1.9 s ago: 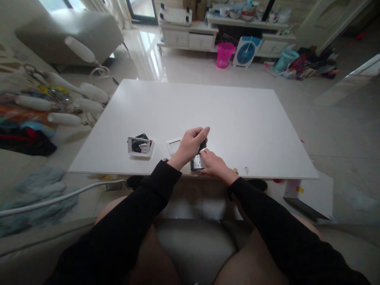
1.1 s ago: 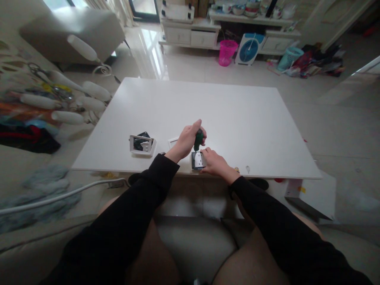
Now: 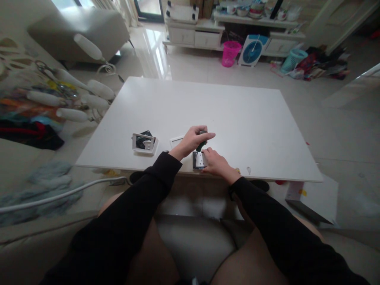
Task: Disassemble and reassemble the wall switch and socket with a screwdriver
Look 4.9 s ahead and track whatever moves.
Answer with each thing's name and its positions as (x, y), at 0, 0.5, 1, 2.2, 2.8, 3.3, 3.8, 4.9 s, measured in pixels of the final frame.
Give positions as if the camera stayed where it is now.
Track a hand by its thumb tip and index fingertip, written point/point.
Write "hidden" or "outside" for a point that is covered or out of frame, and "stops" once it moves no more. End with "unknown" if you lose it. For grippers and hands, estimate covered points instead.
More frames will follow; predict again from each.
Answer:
left hand: (216, 135)/(205, 139) (203, 117)/(204, 143) (212, 140)/(200, 139) (217, 140)/(206, 143) (215, 127)/(208, 144) (206, 120)/(202, 144) (212, 132)/(204, 149) (215, 130)/(210, 146)

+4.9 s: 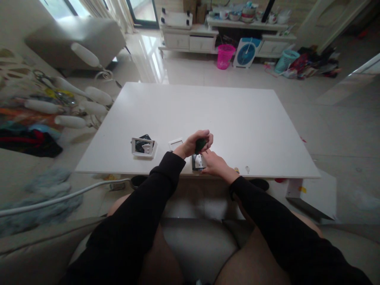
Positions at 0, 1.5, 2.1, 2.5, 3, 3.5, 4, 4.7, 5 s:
green-handled screwdriver: (200, 146) hidden hidden (191, 158) (192, 148) (219, 145) (221, 142) (223, 144) (220, 148)
white socket cover frame: (176, 145) (176, 145) (176, 145) (176, 145) (178, 146) (179, 148) (180, 152) (195, 151) (199, 155)
right hand: (202, 172)/(200, 155) (201, 174)/(201, 157) (201, 173)/(201, 157) (201, 167)/(200, 149) (196, 156)/(195, 148) (221, 149)/(220, 146) (221, 145)/(221, 143) (221, 146)/(219, 142) (219, 151)/(216, 153)

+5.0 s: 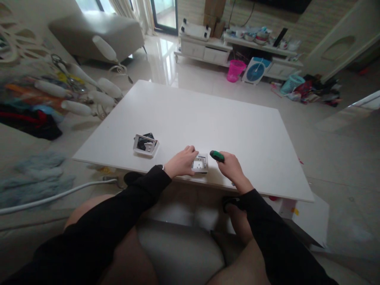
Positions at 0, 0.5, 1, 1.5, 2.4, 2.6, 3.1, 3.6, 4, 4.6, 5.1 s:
green-handled screwdriver: (220, 158) (227, 154) (224, 155) (223, 156) (218, 161) (221, 157) (214, 161) (213, 161) (216, 160) (224, 155) (227, 155)
white wall socket: (199, 165) (199, 165) (199, 165) (199, 165) (199, 165) (199, 165) (199, 165) (199, 166) (201, 165) (204, 159) (206, 158)
white socket cover frame: (199, 162) (203, 162) (203, 164) (201, 153) (200, 164) (199, 165) (201, 165) (199, 166) (201, 165) (204, 160) (205, 159)
left hand: (193, 172)/(197, 159) (197, 173)/(203, 156) (194, 172)/(208, 156) (206, 168)/(203, 140) (195, 172)/(205, 158) (195, 172)/(204, 159) (196, 177)/(203, 155) (195, 162)/(191, 164) (196, 157)/(194, 157) (199, 148)/(200, 149) (201, 147)/(202, 147)
right hand: (219, 160)/(216, 162) (216, 151)/(214, 151) (209, 155)/(210, 156) (207, 153)/(210, 154) (217, 164)/(213, 166) (216, 158)/(212, 157) (209, 163)/(210, 165) (206, 161)/(209, 168) (206, 158)/(208, 163) (211, 151)/(213, 153) (213, 149)/(214, 151)

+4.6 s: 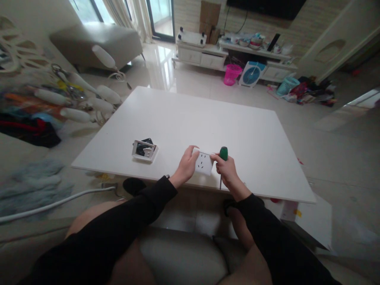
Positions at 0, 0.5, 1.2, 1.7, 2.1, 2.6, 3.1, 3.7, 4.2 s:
green-handled screwdriver: (223, 158) (226, 158) (227, 158) (231, 156) (231, 156) (232, 156) (227, 157) stops
right hand: (210, 154)/(212, 156) (212, 153)/(213, 154) (214, 151)/(215, 153) (219, 150)/(220, 153) (219, 149)/(220, 153) (221, 149)/(223, 151) (215, 151)/(218, 152) (212, 153)/(213, 152) (213, 152)/(214, 154)

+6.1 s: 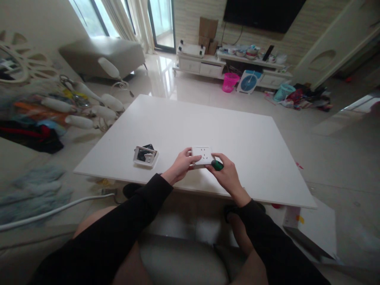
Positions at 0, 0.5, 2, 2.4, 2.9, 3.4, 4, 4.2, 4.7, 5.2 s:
green-handled screwdriver: (218, 166) (225, 163) (224, 166) (226, 163) (226, 163) (227, 162) (227, 162) (228, 161) (228, 162) (223, 165)
white wall socket: (202, 155) (201, 153) (207, 155) (206, 168) (205, 169) (203, 169) (206, 169) (207, 167) (206, 163) (204, 154)
white socket cover frame: (202, 155) (201, 153) (207, 162) (206, 169) (205, 170) (205, 170) (206, 170) (207, 168) (206, 163) (204, 154)
left hand: (203, 157)/(199, 150) (200, 154)/(195, 148) (206, 164)/(205, 148) (208, 163)/(205, 156) (208, 161)/(204, 158) (207, 160)/(203, 158) (209, 162)/(205, 157) (211, 164)/(206, 156) (207, 157)/(203, 150) (206, 164)/(198, 144)
right hand: (207, 165)/(210, 156) (210, 159)/(213, 155) (214, 161)/(215, 161) (212, 161)/(215, 160) (211, 162)/(214, 161) (212, 162)/(214, 161) (212, 160)/(216, 160) (214, 159)/(217, 158) (214, 157)/(217, 151) (210, 161)/(212, 156)

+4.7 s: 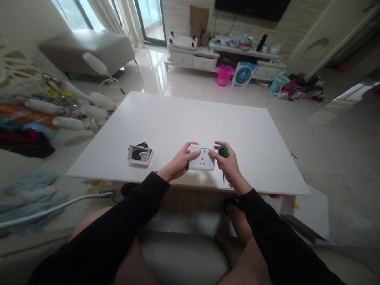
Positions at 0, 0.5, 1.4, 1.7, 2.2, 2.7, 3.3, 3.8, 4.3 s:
green-handled screwdriver: (223, 156) (218, 159) (222, 155) (220, 156) (220, 156) (219, 158) (218, 159) (220, 156) (211, 159)
white wall socket: (202, 158) (199, 150) (199, 148) (199, 150) (199, 149) (198, 147) (198, 151) (195, 149) (199, 151)
white socket cover frame: (202, 158) (199, 150) (200, 148) (200, 151) (200, 150) (199, 147) (199, 151) (196, 149) (201, 149)
left hand: (202, 152)/(198, 145) (201, 159)/(193, 139) (202, 161)/(193, 141) (201, 163)/(194, 142) (202, 160)/(194, 141) (200, 155)/(192, 138) (200, 154)/(193, 142) (199, 149)/(190, 143) (204, 156)/(195, 145)
right hand: (209, 152)/(212, 146) (205, 155)/(208, 150) (207, 154)/(210, 153) (207, 155)/(211, 155) (207, 153)/(211, 154) (207, 151)/(208, 149) (206, 153)/(209, 154) (206, 151)/(211, 148) (199, 161)/(206, 150)

